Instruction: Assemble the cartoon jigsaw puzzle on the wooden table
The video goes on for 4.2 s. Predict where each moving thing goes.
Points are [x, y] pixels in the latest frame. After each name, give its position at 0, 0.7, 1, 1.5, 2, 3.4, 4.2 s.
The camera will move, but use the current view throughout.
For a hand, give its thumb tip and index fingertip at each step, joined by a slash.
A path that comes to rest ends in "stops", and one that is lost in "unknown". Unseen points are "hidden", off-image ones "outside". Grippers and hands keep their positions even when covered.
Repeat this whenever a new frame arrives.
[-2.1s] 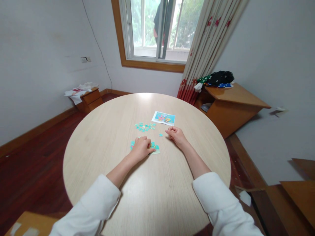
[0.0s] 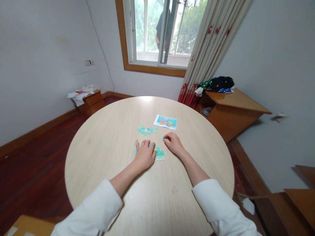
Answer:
left hand: [155, 150]/[155, 146] [140, 137]/[143, 136] [122, 133]/[126, 131] [135, 133]/[140, 128] [136, 133]/[137, 131] [134, 130]/[131, 128] [138, 132]/[136, 129]
right hand: [165, 139]/[164, 139] [165, 139]/[165, 140] [165, 139]/[164, 139] [156, 139]/[152, 135] [159, 137]/[156, 136] [160, 139]/[158, 138] [160, 139]/[158, 138]

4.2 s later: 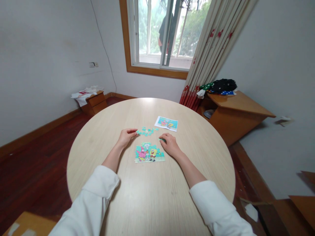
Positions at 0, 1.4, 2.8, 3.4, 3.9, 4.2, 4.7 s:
turquoise puzzle piece: [137, 132] [138, 143] stops
left hand: [139, 133]/[137, 130] [140, 142]/[138, 142] [137, 145]/[135, 144] [137, 142]/[135, 142] [133, 132]/[137, 132] [136, 133]/[139, 132] [137, 133]/[140, 133]
right hand: [161, 140]/[158, 139] [161, 140]/[159, 139] [161, 141]/[159, 139] [161, 140]/[159, 139] [161, 141]/[159, 139] [161, 141]/[159, 139] [158, 134]/[153, 131]

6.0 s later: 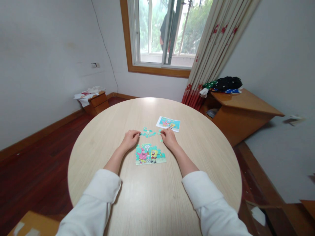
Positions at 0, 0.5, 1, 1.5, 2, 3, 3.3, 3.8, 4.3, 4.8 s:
turquoise puzzle piece: [159, 133] [160, 134] [160, 134] [159, 134] [140, 142] [140, 145] stops
left hand: [138, 134]/[141, 134] [138, 134]/[141, 134] [138, 133]/[139, 133] [138, 133]/[139, 134] [137, 133]/[138, 133] [125, 127]/[126, 128] [125, 127]/[126, 128] [126, 127]/[127, 128] [131, 136]/[133, 139] [134, 137]/[137, 138]
right hand: [162, 134]/[160, 133] [160, 135]/[160, 134] [161, 135]/[160, 134] [158, 134]/[158, 133] [140, 143]/[138, 142] [140, 145]/[139, 145] [141, 146]/[140, 145] [160, 130]/[160, 130] [164, 133]/[162, 132] [161, 134]/[159, 133]

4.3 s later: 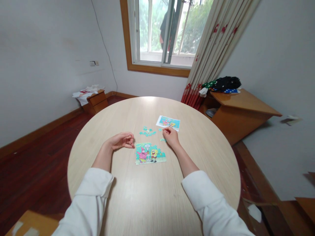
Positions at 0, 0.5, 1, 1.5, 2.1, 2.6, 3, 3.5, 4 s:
turquoise puzzle piece: [162, 140] [162, 140] [162, 140] [161, 140] [160, 138] [157, 142] [156, 141] [157, 144] [156, 145]
left hand: [131, 135]/[133, 138] [135, 136]/[137, 137] [126, 127]/[125, 128] [118, 125]/[116, 127] stops
right hand: [164, 132]/[162, 131] [161, 133]/[159, 132] [166, 131]/[165, 130] [160, 141]/[161, 138] [159, 139]/[158, 137] [155, 142]/[157, 140] [156, 140]/[158, 140] [156, 143]/[157, 143] [155, 144]/[156, 145]

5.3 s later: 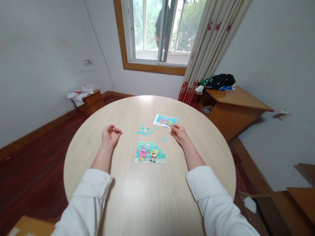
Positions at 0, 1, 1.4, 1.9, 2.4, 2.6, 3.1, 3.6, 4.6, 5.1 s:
turquoise puzzle piece: [157, 128] [159, 129] [160, 132] [160, 132] [160, 133] [161, 133] [161, 133] [159, 140] [157, 143] [156, 143]
right hand: [169, 126]/[172, 127] [160, 131]/[158, 133] [160, 132]/[160, 132] [160, 133]/[161, 132] [161, 134]/[160, 133] [161, 134]/[159, 132] [161, 134]/[161, 131] [158, 137]/[158, 137] [156, 143]/[157, 142] [157, 144]/[156, 144]

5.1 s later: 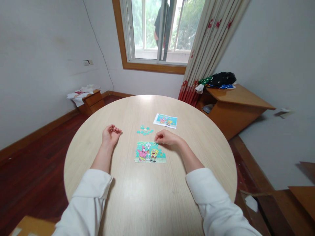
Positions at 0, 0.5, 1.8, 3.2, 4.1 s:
turquoise puzzle piece: [138, 132] [138, 132] [137, 130] [130, 132] [136, 142]
left hand: [114, 125]/[112, 127] [114, 125]/[112, 127] [135, 127]/[139, 127] [129, 133]/[130, 133] [137, 144]/[135, 142]
right hand: [157, 143]/[156, 143] [157, 143]/[156, 143] [162, 129]/[164, 131] stops

